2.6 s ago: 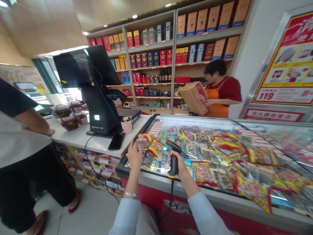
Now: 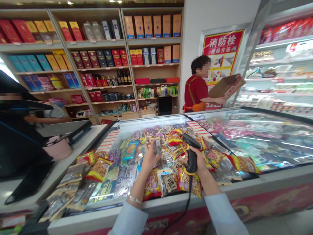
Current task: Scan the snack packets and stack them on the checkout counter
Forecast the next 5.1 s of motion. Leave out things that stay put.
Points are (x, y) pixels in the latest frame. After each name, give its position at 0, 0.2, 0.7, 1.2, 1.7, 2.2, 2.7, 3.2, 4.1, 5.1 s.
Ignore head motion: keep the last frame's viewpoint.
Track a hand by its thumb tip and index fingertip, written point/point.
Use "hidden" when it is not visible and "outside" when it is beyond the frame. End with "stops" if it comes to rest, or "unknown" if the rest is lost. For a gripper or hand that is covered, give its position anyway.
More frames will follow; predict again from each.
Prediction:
black and yellow barcode scanner: (192, 155) (192, 155) (185, 148) (182, 150) (182, 150) (182, 151) (195, 151) (141, 175) (118, 179) (125, 184)
small clear snack packet with tan edges: (156, 147) (154, 144) (141, 130) (136, 129) (131, 129) (130, 130) (123, 131) (65, 166) (73, 167) (74, 170)
left hand: (159, 155)/(155, 140) (157, 152)/(150, 137) (148, 137)/(139, 125) (141, 135)/(133, 125) (139, 134)/(127, 125) (138, 134)/(125, 126) (133, 137)/(116, 125) (66, 162)/(66, 155) (76, 166)/(74, 161) (58, 166)/(57, 159)
right hand: (190, 146)/(187, 149) (190, 146)/(187, 148) (180, 142)/(181, 146) (176, 145)/(178, 148) (177, 148)/(178, 150) (177, 148)/(178, 150) (190, 143)/(187, 144) (135, 163)/(137, 166) (116, 168)/(116, 174) (121, 171)/(122, 174)

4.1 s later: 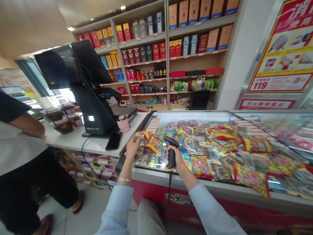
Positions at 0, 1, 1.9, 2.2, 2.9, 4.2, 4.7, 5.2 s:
black and yellow barcode scanner: (171, 154) (183, 157) (276, 164) (273, 165) (272, 165) (252, 153) stops
small clear brown snack packet: hidden hidden hidden (204, 151) (205, 146) (189, 126) (190, 126) (193, 127)
left hand: (139, 137)/(136, 134) (134, 133)/(131, 129) (204, 140)/(199, 132) (206, 143)/(202, 136) (206, 151)/(201, 146) (191, 128)/(185, 120) (192, 128)/(187, 121) (196, 130)/(193, 122)
right hand: (169, 146)/(169, 150) (181, 147)/(179, 150) (274, 151)/(265, 153) (270, 153)/(262, 155) (270, 153)/(260, 154) (248, 142)/(239, 143) (247, 142)/(240, 144) (245, 143)/(240, 146)

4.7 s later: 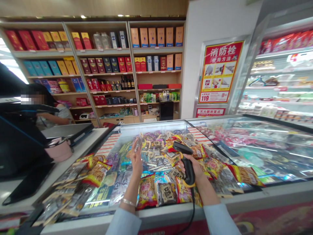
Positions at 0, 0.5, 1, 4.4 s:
black and yellow barcode scanner: (187, 165) (187, 166) (187, 168) (133, 174)
small clear brown snack packet: (138, 144) (141, 145) (148, 147) (98, 136)
left hand: (139, 147)/(136, 139) (143, 149)/(141, 140) (148, 152)/(148, 141) (103, 139)/(103, 137)
right hand: (184, 155)/(180, 157) (182, 156)/(180, 160) (183, 157)/(180, 161) (132, 162)/(131, 166)

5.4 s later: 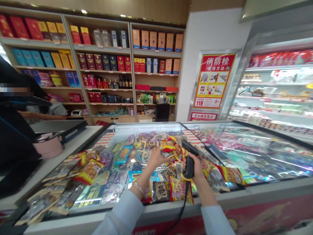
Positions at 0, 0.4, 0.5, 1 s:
small clear snack packet: (163, 154) (162, 153) (160, 151) (153, 144)
left hand: (170, 160)/(160, 147) (169, 160)/(159, 144) (168, 158)/(157, 142) (158, 152)/(151, 137)

